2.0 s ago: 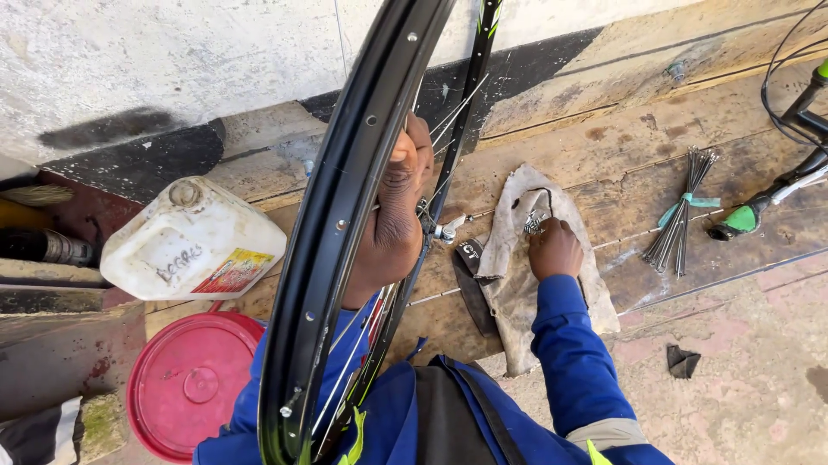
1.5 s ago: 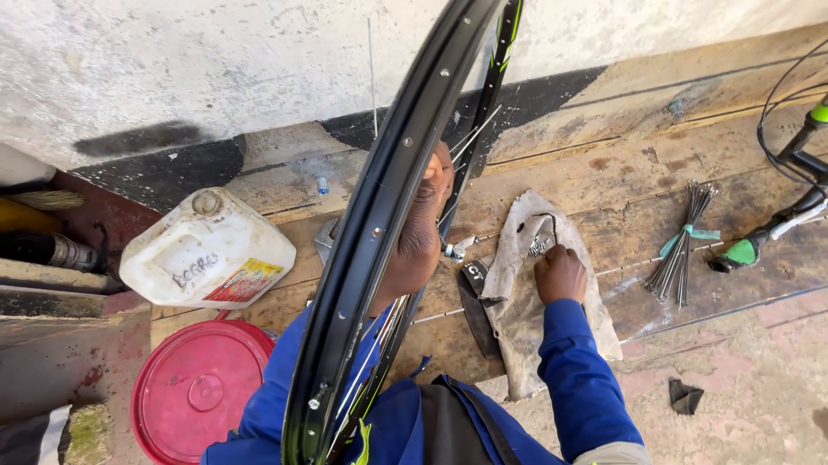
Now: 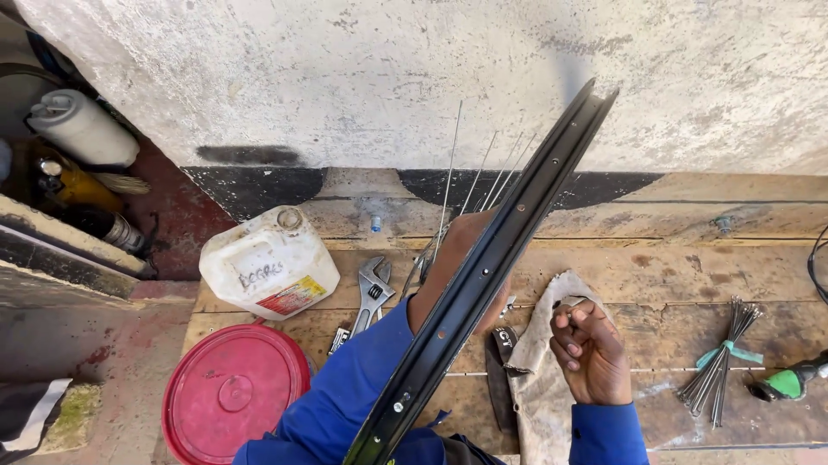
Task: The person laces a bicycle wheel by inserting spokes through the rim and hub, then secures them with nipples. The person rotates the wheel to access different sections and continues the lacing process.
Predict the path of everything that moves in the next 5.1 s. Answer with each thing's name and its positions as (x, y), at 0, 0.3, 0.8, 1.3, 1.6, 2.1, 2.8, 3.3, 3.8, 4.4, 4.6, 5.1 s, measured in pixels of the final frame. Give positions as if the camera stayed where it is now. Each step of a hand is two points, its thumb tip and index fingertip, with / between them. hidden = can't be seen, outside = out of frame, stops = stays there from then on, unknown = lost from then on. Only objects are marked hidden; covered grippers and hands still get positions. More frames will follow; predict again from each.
black bicycle wheel with hub and spokes: (489, 265) (487, 263) (501, 273) (496, 284) (518, 284) (537, 287) (531, 282) (528, 283) (522, 279) (517, 276) stops
small silver spoke nipple: hidden (555, 302) (612, 274) (530, 259) (565, 243) (589, 243) (587, 247) (585, 244) (578, 241) (571, 229) stops
left hand: (527, 251)/(524, 261) (520, 239)/(532, 257) (530, 250)/(561, 206) (553, 247)/(545, 241) (577, 223)/(548, 237) (591, 219)/(570, 241) (558, 231)/(549, 257) (554, 234)/(507, 247) (541, 231)/(516, 254) (537, 223)/(509, 249) stops
right hand: (577, 315)/(580, 323) (559, 307)/(562, 311) (625, 290)/(616, 264) (536, 261)/(530, 247) (567, 239)/(575, 239) (600, 222)/(601, 232) (596, 227)/(606, 239) (596, 225)/(601, 231) (593, 221)/(598, 228) (593, 203)/(587, 210) (591, 204)/(593, 212) (573, 225)/(580, 216)

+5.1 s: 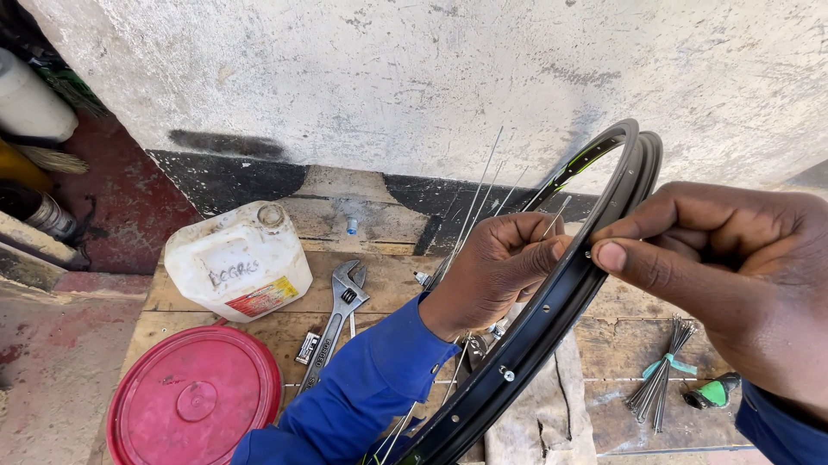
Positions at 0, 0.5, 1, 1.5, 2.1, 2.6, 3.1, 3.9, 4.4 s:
black bicycle wheel with hub and spokes: (540, 294) (539, 295) (541, 296) (548, 302) (543, 300) (546, 303) (551, 305) (554, 307) (536, 302)
small silver spoke nipple: (589, 254) (589, 253) (591, 255) (604, 265) (595, 257) (600, 262) (605, 264) (608, 267) (594, 249)
left hand: (567, 246)/(528, 267) (566, 245)/(532, 267) (568, 246)/(529, 265) (575, 258)/(528, 269) (571, 249)/(525, 266) (576, 251)/(527, 269) (582, 256)/(532, 268) (587, 258)/(533, 270) (561, 246)/(531, 276)
right hand: (596, 249)/(600, 240) (602, 235)/(595, 242) (591, 242)/(619, 259) (607, 256)/(638, 270) (639, 269)/(598, 230) (608, 258)/(625, 265) (611, 262)/(626, 268) (619, 262)/(628, 272) (648, 225)/(663, 242)

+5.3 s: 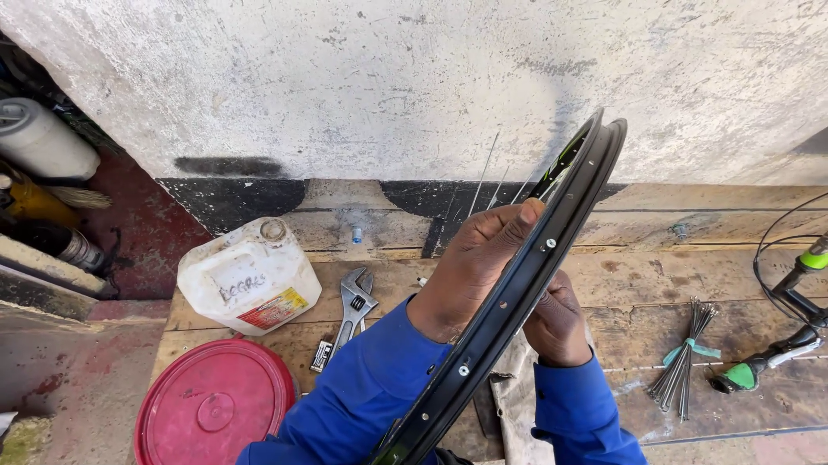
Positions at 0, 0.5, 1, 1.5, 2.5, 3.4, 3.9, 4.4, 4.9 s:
black bicycle wheel with hub and spokes: (515, 291) (515, 293) (506, 289) (551, 281) (525, 268) (531, 272) (550, 287) (559, 299) (550, 297)
small silver spoke nipple: (551, 243) (553, 246) (536, 250) (536, 315) hidden hidden hidden hidden hidden
left hand: (537, 197)/(530, 248) (530, 189)/(523, 242) (543, 199)/(568, 222) (564, 351)/(602, 302) (568, 293)/(569, 274) (549, 288)/(578, 236) (601, 349)/(608, 307) (600, 400)/(622, 344) (587, 396)/(627, 284)
right hand: (536, 284)/(507, 288) (523, 287)/(516, 279) (515, 286)/(510, 276) (546, 254)/(557, 259) (531, 246)/(519, 267) (508, 292)/(501, 298) (518, 310)/(513, 312) (529, 330)/(525, 328) (528, 347)/(526, 340)

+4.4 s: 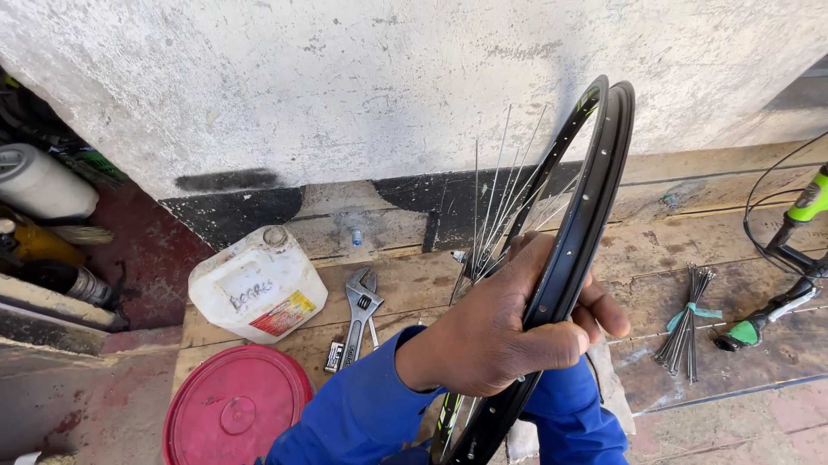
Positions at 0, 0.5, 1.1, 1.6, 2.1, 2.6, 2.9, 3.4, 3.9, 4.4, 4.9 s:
black bicycle wheel with hub and spokes: (550, 271) (541, 271) (552, 267) (532, 271) (526, 274) (524, 279) (519, 278) (527, 279) (532, 281) stops
small silver spoke nipple: hidden hidden hidden hidden (484, 372) (481, 382) (477, 384) (485, 387) (494, 397) (499, 396) (503, 396)
small silver spoke nipple: hidden hidden hidden hidden hidden hidden (564, 305) (550, 263) (549, 284) (558, 276) (560, 277)
left hand: (578, 339)/(596, 290) (563, 332)/(594, 235) (557, 368)/(570, 320) (546, 342)/(563, 294) (507, 283)/(551, 292) (504, 300)/(558, 303) (499, 300)/(547, 309) (507, 302)/(565, 296) (522, 315)/(573, 315) (519, 307)/(574, 316) (530, 312)/(574, 329)
right hand: (529, 311)/(525, 309) (531, 327)/(529, 321) (534, 319)/(534, 307) (541, 355)/(542, 337) (538, 353)/(541, 366) (562, 324)/(553, 328) (571, 323)/(563, 299) (559, 265)/(564, 255) (557, 282)/(576, 301) (560, 280)/(567, 288) (564, 281)/(574, 290)

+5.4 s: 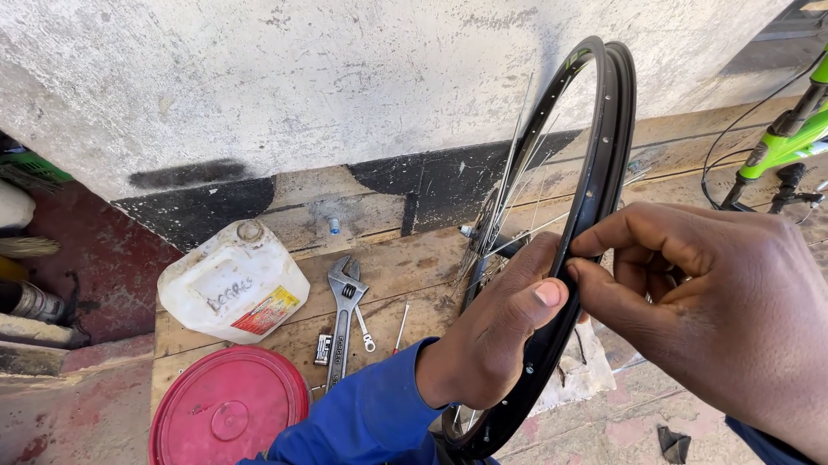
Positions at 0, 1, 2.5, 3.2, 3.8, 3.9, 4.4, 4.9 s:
black bicycle wheel with hub and spokes: (556, 248) (558, 250) (566, 244) (566, 260) (569, 276) (571, 276) (574, 274) (579, 268)
small silver spoke nipple: (529, 368) (533, 371) (521, 362) (562, 410) (570, 433) (573, 433) (590, 439) (622, 431)
small silver spoke nipple: (569, 258) (618, 202) (571, 263) (600, 281) (603, 299) (603, 299) (625, 310) (664, 309)
left hand: (556, 284)/(596, 280) (564, 286)/(612, 271) (558, 256)/(580, 266) (585, 277)/(603, 283) (580, 281)/(597, 285) (583, 291)/(600, 293) (573, 314)/(609, 325) (613, 290)/(629, 283)
right hand: (573, 262)/(585, 261) (622, 206)/(632, 199) (579, 267)/(573, 274) (606, 285)/(608, 298) (603, 307)/(610, 319) (602, 307)/(610, 316) (621, 317)/(631, 319) (658, 311)/(667, 314)

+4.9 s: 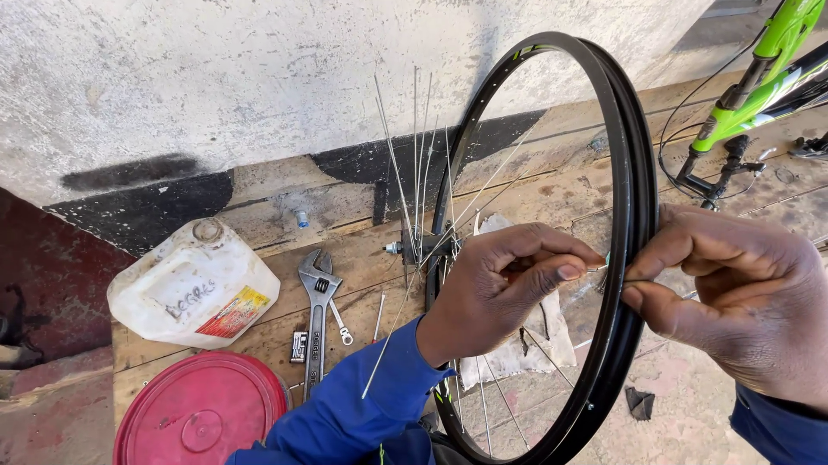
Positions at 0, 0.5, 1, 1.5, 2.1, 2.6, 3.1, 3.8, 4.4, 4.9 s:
black bicycle wheel with hub and spokes: (543, 248) (543, 246) (535, 248) (537, 247) (538, 247) (535, 247) (529, 249) stops
small silver spoke nipple: (590, 406) (589, 409) (581, 415) (582, 414) (583, 413) (581, 416) (568, 417) (558, 425) stops
small silver spoke nipple: (625, 283) (621, 284) (612, 286) (613, 286) (615, 286) (606, 289) (591, 290) (579, 292) (579, 290) (578, 298)
left hand: (576, 268)/(591, 260) (592, 280)/(605, 279) (587, 289)/(597, 283) (589, 288)/(599, 282) (589, 289)/(601, 289) (585, 292)/(594, 285) (571, 290)/(577, 284) (557, 279)/(563, 295) (556, 284)/(565, 298) (562, 293)/(588, 279)
right hand: (620, 285)/(629, 288) (613, 290)/(619, 285) (600, 288)/(615, 297) (599, 290)/(618, 299) (603, 288)/(616, 300) (605, 293)/(632, 249) (604, 328)/(595, 289) (574, 340)/(609, 286) (571, 344)/(614, 293) (565, 342)/(617, 283)

